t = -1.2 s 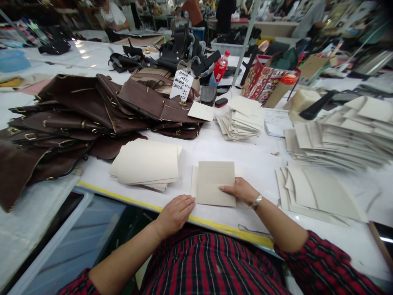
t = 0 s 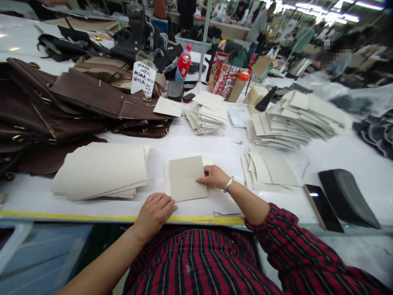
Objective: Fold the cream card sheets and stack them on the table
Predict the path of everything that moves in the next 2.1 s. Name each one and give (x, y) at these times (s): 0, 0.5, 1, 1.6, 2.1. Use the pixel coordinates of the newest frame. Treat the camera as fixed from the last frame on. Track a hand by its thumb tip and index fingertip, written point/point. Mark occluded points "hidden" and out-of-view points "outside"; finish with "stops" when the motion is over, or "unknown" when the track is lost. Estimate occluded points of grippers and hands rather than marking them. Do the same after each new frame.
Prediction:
left hand: (174, 208)/(175, 204) (179, 204)/(176, 205) (189, 204)/(194, 195) (177, 187)/(174, 172) (176, 188)/(176, 174)
right hand: (197, 182)/(200, 179) (201, 181)/(205, 179) (199, 171)/(203, 175) (196, 169)/(203, 174) (180, 184)/(179, 165)

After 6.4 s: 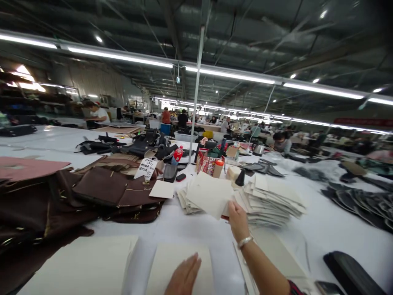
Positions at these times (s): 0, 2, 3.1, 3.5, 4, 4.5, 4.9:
large cream rectangular sheet: (181, 269) (157, 269) stops
small grey-cream square card: (212, 197) hidden outside (191, 261) (178, 272) (176, 274) (175, 274)
small cream card with a dark spot: (203, 190) (179, 219) (194, 198) stops
left hand: (203, 284)/(200, 256) (168, 216)/(170, 212) outside outside outside unknown

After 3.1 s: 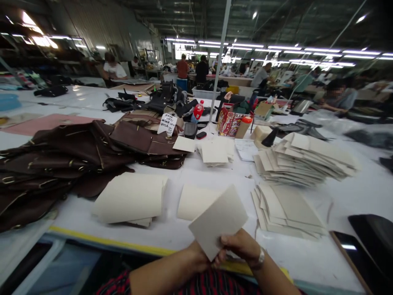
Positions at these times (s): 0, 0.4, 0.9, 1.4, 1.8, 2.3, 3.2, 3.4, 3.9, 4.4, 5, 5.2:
small grey-cream square card: (218, 221) (213, 197) (201, 202) (200, 203) (199, 203) (199, 203) (200, 202) (200, 202) (198, 203) (199, 201) stops
left hand: (225, 237)/(226, 251) (172, 224)/(182, 214) (171, 226)/(181, 218) unknown
right hand: (222, 239)/(219, 251) (217, 204)/(214, 191) (204, 207)/(202, 199) (203, 208)/(201, 202) (202, 207)/(201, 201) (202, 207)/(203, 204) (210, 210)/(217, 212) (211, 210)/(216, 213) (209, 209)/(216, 213) (210, 209)/(216, 212) stops

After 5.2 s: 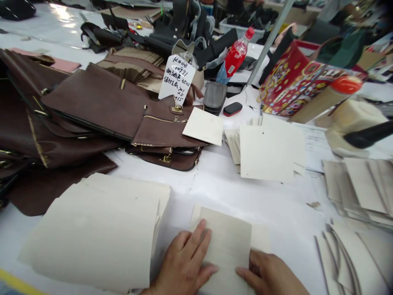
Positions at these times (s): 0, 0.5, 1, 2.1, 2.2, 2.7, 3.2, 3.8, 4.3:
large cream rectangular sheet: (260, 238) (260, 238) (260, 238) outside outside outside outside outside outside
small grey-cream square card: (224, 247) (223, 250) (225, 247) outside outside outside outside outside outside
left hand: (212, 268)/(210, 234) (212, 267)/(213, 235) (213, 263)/(214, 234) outside/(228, 294) outside outside/(238, 293) outside/(271, 281) (208, 263)/(220, 248) (206, 268)/(218, 250)
right hand: (241, 270)/(246, 276) (246, 259)/(248, 248) (236, 256)/(235, 228) outside outside outside (273, 274)/(277, 267) outside/(255, 256) outside/(218, 277)

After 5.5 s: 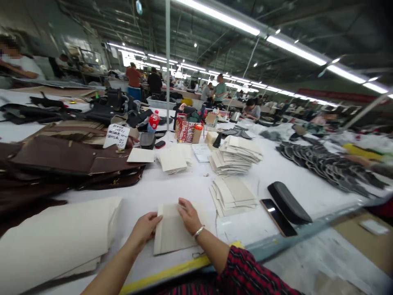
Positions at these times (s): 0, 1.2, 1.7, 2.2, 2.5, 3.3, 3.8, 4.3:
large cream rectangular sheet: (172, 229) (234, 189) (234, 189) (234, 189) (234, 189) (234, 189) hidden hidden
small cream card with a dark spot: (173, 160) (173, 160) (174, 160) (174, 169) (176, 191) (137, 164) (137, 157) (133, 160)
large cream rectangular sheet: (52, 243) (58, 244) (121, 214) (167, 192) stops
left hand: (163, 217)/(161, 217) (69, 278)/(85, 240) unknown

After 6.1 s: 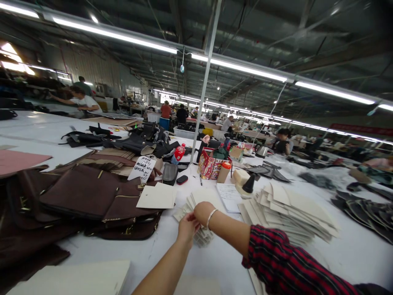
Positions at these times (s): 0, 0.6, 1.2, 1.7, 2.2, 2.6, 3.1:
small cream square card: (204, 201) (204, 200) (211, 202) (215, 204) (224, 203) (241, 205) (244, 232)
left hand: (202, 218)/(198, 214) (199, 221)/(200, 215) (200, 219)/(204, 210) (209, 216)/(209, 211) (211, 219)/(213, 207) (210, 219)/(213, 207) (224, 223)/(226, 220)
right hand: (198, 217)/(198, 218) (200, 210)/(200, 205) (209, 204)/(209, 204) (213, 200)/(213, 202) (224, 200)/(221, 205) (251, 198)/(247, 201) (274, 237)/(265, 235)

